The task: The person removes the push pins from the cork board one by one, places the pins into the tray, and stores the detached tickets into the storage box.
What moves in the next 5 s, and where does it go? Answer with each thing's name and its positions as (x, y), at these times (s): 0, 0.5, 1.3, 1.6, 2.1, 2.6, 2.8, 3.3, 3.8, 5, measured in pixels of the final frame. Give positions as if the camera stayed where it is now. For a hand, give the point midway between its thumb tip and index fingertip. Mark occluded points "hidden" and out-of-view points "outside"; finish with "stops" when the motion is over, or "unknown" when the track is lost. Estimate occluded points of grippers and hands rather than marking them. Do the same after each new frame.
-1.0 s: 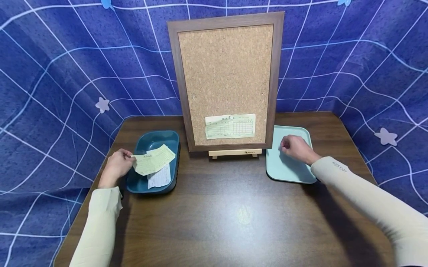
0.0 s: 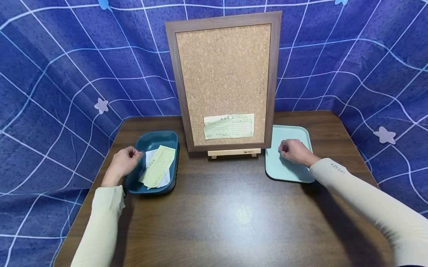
left hand: (135, 155) (143, 150) (157, 145) (161, 142) (169, 140) (174, 137) (178, 135) (187, 130) (191, 128) (197, 124)
right hand: (277, 151) (276, 147) (273, 141) (270, 137) (265, 135) (260, 132) (259, 130) (254, 129) (250, 127) (240, 123)

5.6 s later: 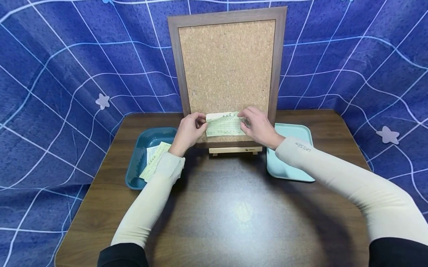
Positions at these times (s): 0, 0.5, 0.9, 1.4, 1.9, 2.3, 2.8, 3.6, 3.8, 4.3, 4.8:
pale green paper ticket: (231, 125) (231, 125) (231, 125) (229, 125) (229, 125) (229, 125) (229, 126) (227, 124) (226, 124) (224, 124) (218, 125)
left hand: (202, 121) (202, 120) (201, 118) (203, 118) (206, 118) (207, 119) (206, 120) (203, 118) (201, 117) (198, 117) (192, 117)
right hand: (235, 120) (231, 119) (230, 118) (228, 117) (226, 117) (226, 117) (226, 118) (228, 118) (228, 120) (231, 120) (238, 118)

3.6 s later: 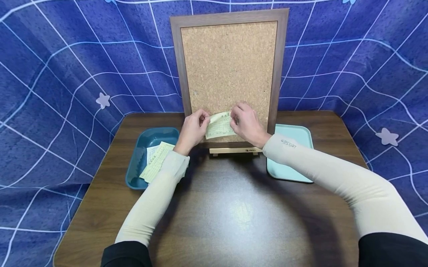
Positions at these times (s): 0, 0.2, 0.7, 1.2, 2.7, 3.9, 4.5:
pale green paper ticket: (229, 125) (227, 124) (225, 124) (220, 125) (188, 122) (157, 139) (153, 145)
left hand: (204, 118) (203, 117) (199, 117) (194, 117) (161, 117) (128, 135) (123, 140)
right hand: (229, 119) (230, 120) (233, 120) (239, 118) (265, 121) (275, 124) (280, 129)

